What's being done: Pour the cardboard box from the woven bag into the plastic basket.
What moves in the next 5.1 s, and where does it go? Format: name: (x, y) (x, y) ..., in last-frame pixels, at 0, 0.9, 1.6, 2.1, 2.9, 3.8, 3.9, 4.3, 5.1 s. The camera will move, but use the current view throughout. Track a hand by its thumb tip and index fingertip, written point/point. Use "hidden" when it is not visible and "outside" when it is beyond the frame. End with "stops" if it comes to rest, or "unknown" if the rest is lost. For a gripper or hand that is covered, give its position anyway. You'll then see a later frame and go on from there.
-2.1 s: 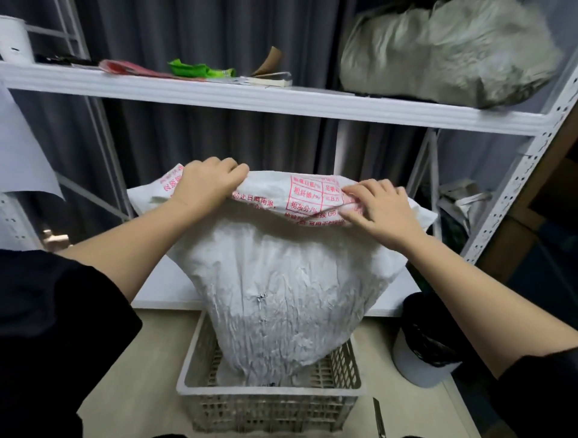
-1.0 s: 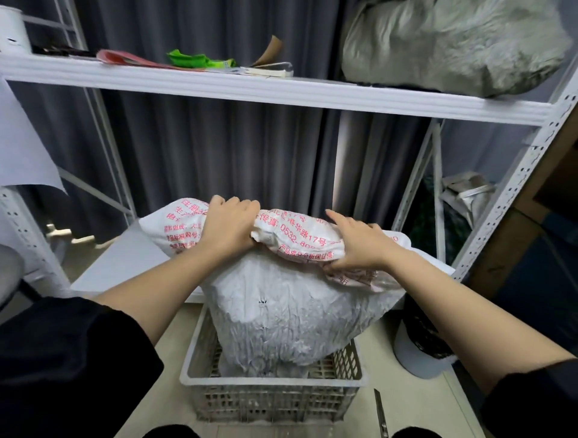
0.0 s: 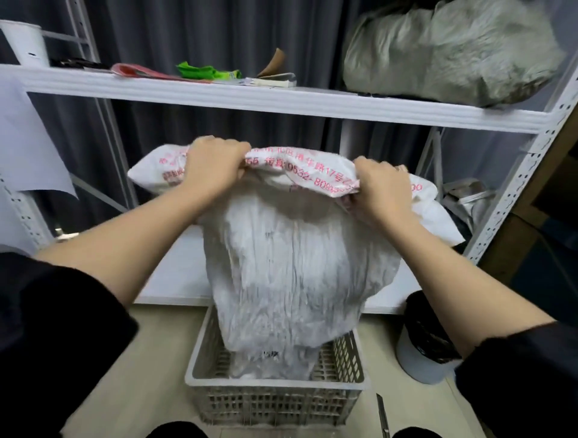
white woven bag with red print: (289, 248) (301, 259) (297, 274) (288, 279) (295, 294) (276, 262) (278, 253) (284, 251) (289, 245)
left hand: (242, 169)/(239, 164) (254, 198)/(266, 161) (260, 220)/(256, 204) (237, 220)/(244, 209) (260, 269)/(267, 218) (240, 201)/(235, 185) (237, 188)/(232, 175) (241, 182)/(238, 169) (236, 160)/(230, 144)
right hand: (342, 198)/(358, 181) (373, 186)/(370, 172) (339, 230)/(340, 214) (309, 240)/(313, 189) (331, 252)/(329, 235) (343, 200)/(346, 196) (346, 187)/(353, 182) (359, 176)/(362, 168) (348, 163)/(372, 147)

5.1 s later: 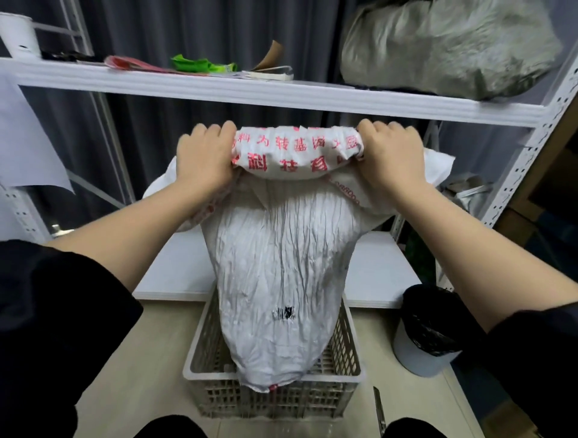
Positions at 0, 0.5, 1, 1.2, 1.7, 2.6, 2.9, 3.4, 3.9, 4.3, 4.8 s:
white woven bag with red print: (284, 239) (279, 261) (289, 275) (295, 285) (278, 285) (278, 227) (273, 232) (273, 198) (267, 201) (250, 210) (215, 307)
left hand: (231, 154)/(225, 138) (226, 190)/(220, 168) (266, 231)/(262, 166) (270, 231)/(265, 206) (257, 214)/(264, 203) (251, 171)/(234, 140) (249, 176)/(235, 144) (240, 147)/(222, 112) (219, 158)/(196, 118) (176, 155)/(144, 91) (96, 162)/(43, 69)
right hand: (343, 157)/(368, 140) (320, 189)/(356, 169) (346, 194)/(361, 185) (340, 217)/(349, 199) (320, 260)/(324, 220) (328, 185)/(342, 152) (323, 192)/(340, 164) (329, 163)/(346, 135) (325, 176)/(342, 131) (334, 190)/(358, 121) (355, 222)/(391, 119)

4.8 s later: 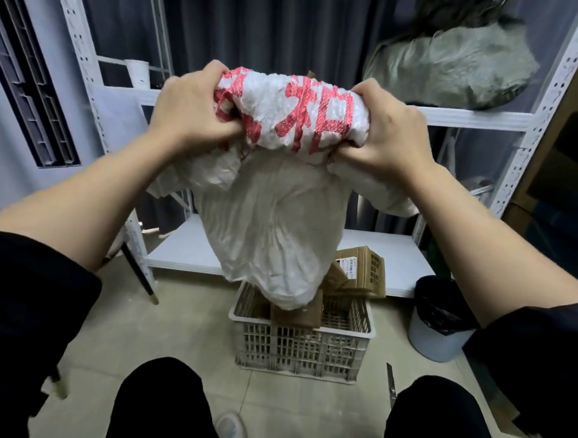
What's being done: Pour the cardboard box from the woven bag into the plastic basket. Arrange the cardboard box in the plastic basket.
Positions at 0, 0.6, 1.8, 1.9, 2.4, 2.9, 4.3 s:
white woven bag with red print: (278, 181) (280, 298) (279, 418) (290, 422) stops
plain taped cardboard box: (297, 314) (297, 314) (297, 314) (297, 314) (300, 308) (294, 314) (278, 300)
cardboard box with printed checkboxes: (359, 273) (359, 273) (359, 273) (359, 273) (351, 267) (349, 268) (330, 296)
left hand: (243, 116)/(224, 86) (262, 212)/(262, 202) (280, 374)/(270, 341) (280, 358)/(274, 342) (315, 321)/(323, 280) (301, 333)/(311, 293) (287, 314)/(293, 275)
right hand: (338, 141)/(352, 101) (331, 216)/(338, 202) (328, 388)/(328, 364) (335, 360)/(335, 352) (361, 291)/(370, 248) (355, 289)/(354, 256) (334, 260)/(346, 265)

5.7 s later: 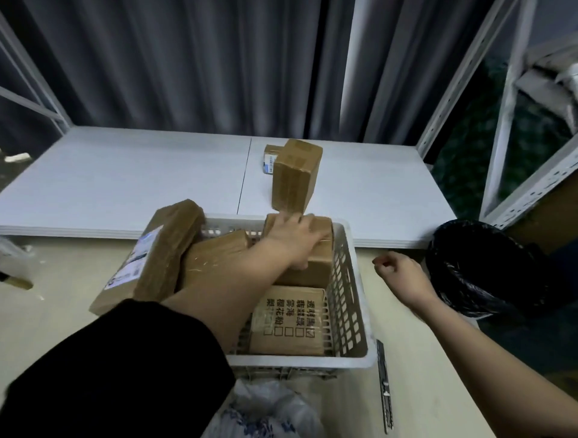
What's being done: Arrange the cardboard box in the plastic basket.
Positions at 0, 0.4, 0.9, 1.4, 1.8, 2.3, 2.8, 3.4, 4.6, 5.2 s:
plain taped cardboard box: (215, 257) (209, 268) (153, 340) (153, 340) (153, 340) (153, 340) (153, 340) (219, 267) (190, 296) (190, 296)
long worn cardboard box with blue label: (149, 258) (149, 258) (149, 267) (153, 261) (142, 255) (174, 334) (194, 310) (232, 313) stops
small cardboard box labelled 3009: (272, 160) (272, 160) (272, 160) (272, 160) (272, 160) (272, 160) (272, 160) (272, 160) (274, 159) (243, 162)
left hand: (306, 262)/(332, 223) (281, 269)/(274, 227) (155, 308)/(125, 255) (166, 328)/(156, 260) (134, 306)/(137, 262) (139, 337)/(156, 286) (175, 309)/(190, 272) (229, 269)/(235, 232) (271, 172)/(274, 141) (238, 170)/(220, 165)
right hand: (377, 264)/(372, 263) (370, 269)/(365, 269) (335, 292)/(331, 292) (290, 287)/(288, 286) (292, 290)/(288, 291) (293, 283)/(289, 285) (313, 281)/(311, 284) (307, 230)/(314, 213) (285, 179)/(294, 140) (289, 177)/(314, 137)

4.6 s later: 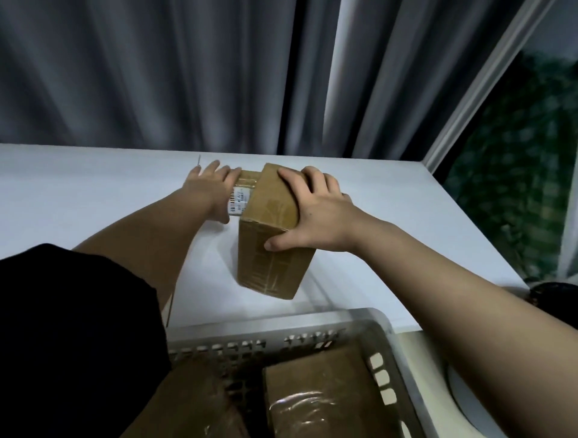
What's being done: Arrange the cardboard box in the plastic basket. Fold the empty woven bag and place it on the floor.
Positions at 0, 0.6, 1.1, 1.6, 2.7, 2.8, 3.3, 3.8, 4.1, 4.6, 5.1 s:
oblong cardboard box labelled 3005: (275, 232) (296, 234) hidden hidden hidden hidden hidden hidden hidden hidden hidden
small cardboard box labelled 3009: (238, 192) (171, 219) hidden outside hidden hidden hidden hidden hidden hidden hidden
left hand: (234, 213)/(237, 162) (159, 235)/(120, 224) outside outside unknown
right hand: (266, 243)/(277, 165) (281, 257)/(327, 162) outside outside unknown

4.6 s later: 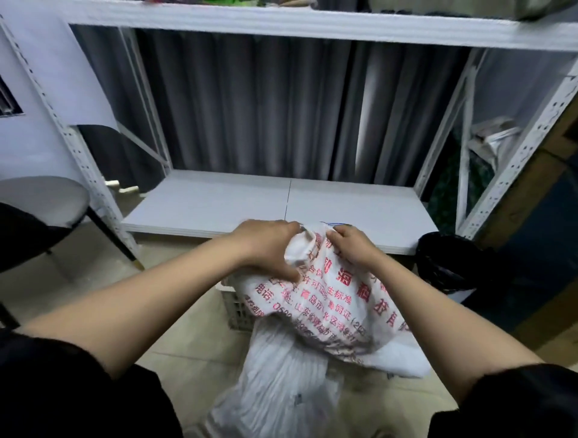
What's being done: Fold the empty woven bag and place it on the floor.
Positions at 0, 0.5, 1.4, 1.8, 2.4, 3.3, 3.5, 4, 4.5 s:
white woven bag with red print: (307, 321) (313, 306) (363, 257) (305, 231) (238, 279) (243, 297) (286, 284) (309, 328) (295, 333)
left hand: (304, 272)/(301, 231) (274, 223)/(276, 230) (294, 226)/(296, 225) (233, 169)/(250, 167) (229, 168)/(243, 166) (131, 174)/(137, 180) (142, 204)/(149, 197) (202, 261)/(215, 302) (159, 256)/(152, 251)
right hand: (327, 230)/(329, 244) (278, 319)/(296, 240) (406, 158)/(390, 162) (451, 118)/(433, 131) (329, 262)/(322, 273) (385, 228)/(378, 235) (412, 200)/(402, 208) (403, 233)/(388, 235) (404, 255)/(396, 264)

